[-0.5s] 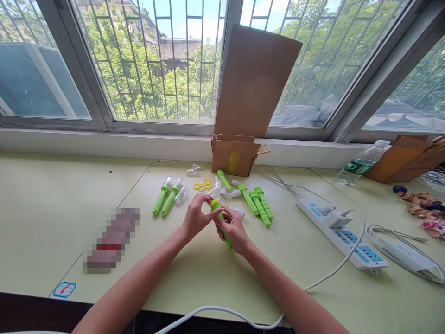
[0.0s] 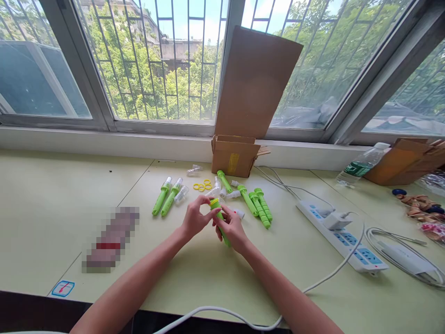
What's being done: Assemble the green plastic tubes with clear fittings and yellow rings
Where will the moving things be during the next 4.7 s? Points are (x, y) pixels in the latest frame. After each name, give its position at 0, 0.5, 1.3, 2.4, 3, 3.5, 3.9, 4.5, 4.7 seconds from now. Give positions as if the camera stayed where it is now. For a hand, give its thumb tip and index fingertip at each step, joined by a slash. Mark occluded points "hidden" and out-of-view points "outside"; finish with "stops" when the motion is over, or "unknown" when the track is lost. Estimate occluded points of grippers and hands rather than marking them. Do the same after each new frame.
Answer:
green plastic tube: (222, 224) (220, 215) (221, 222) (223, 221) (221, 213) (222, 215) (223, 221) (220, 213) (220, 214)
right hand: (214, 217)/(212, 206) (213, 218)/(212, 211) (213, 217)/(215, 219) stops

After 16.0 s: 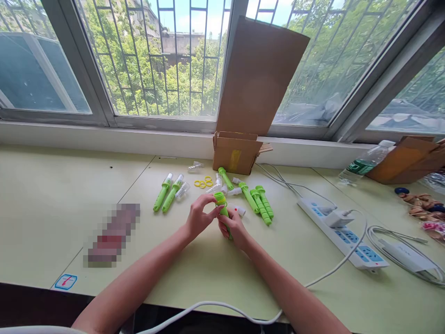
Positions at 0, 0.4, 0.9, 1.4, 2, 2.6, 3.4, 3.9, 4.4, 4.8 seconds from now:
yellow ring: (221, 201) (219, 198) (220, 201) (222, 202) (220, 201) (221, 202) (221, 202) (222, 201) (224, 200) (230, 197)
left hand: (221, 209)/(217, 203) (219, 206)/(215, 202) (222, 210)/(217, 202) (223, 211)/(218, 204) (220, 207)/(217, 202) (221, 208)/(217, 202) (221, 209)/(218, 210) (222, 210)/(210, 222) (223, 212)/(213, 223) (222, 210)/(212, 220)
right hand: (217, 216)/(222, 222) (216, 211)/(220, 215) (217, 212)/(222, 222) (217, 213)/(220, 217) (215, 213)/(219, 217) (217, 216)/(222, 221) (219, 212)/(222, 222) (219, 214)/(223, 223) (220, 212)/(223, 219) (224, 207)/(224, 213)

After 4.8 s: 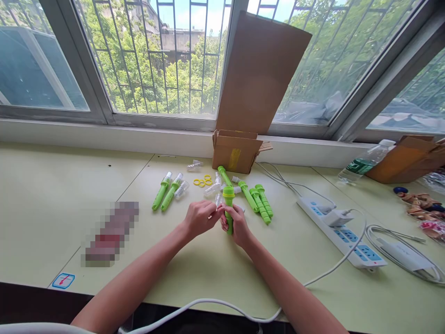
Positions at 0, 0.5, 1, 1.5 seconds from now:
green plastic tube: (229, 211) (231, 208) (225, 205) (236, 201)
clear plastic fitting: (218, 200) (218, 199) (215, 201) (216, 211)
left hand: (221, 209)/(211, 219) (218, 206)/(210, 216) (220, 207)/(213, 209) (221, 210)/(221, 208)

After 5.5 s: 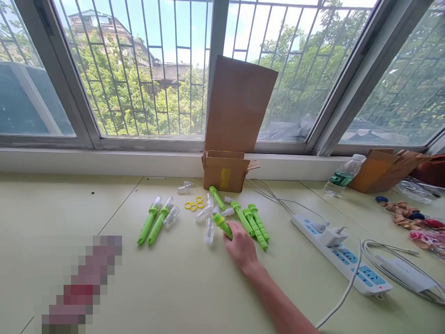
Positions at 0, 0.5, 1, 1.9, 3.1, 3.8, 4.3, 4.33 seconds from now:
green plastic tube: (224, 226) (221, 226) (216, 231) (209, 241) (206, 236) (206, 236) (210, 240) (209, 240)
yellow ring: (220, 222) (218, 221) (212, 227) (206, 239) (201, 235) (201, 233) (207, 239) (207, 239)
clear plastic fitting: (209, 232) (209, 232) (209, 232) (191, 234) (187, 231) (184, 226) (192, 231) (192, 230)
right hand: (226, 233)/(224, 225) (225, 234)/(222, 223) (218, 237)/(214, 227) (211, 247)/(206, 237) (210, 243)/(208, 234) (211, 244)/(211, 240) (210, 247)/(212, 245) (210, 246)/(212, 246)

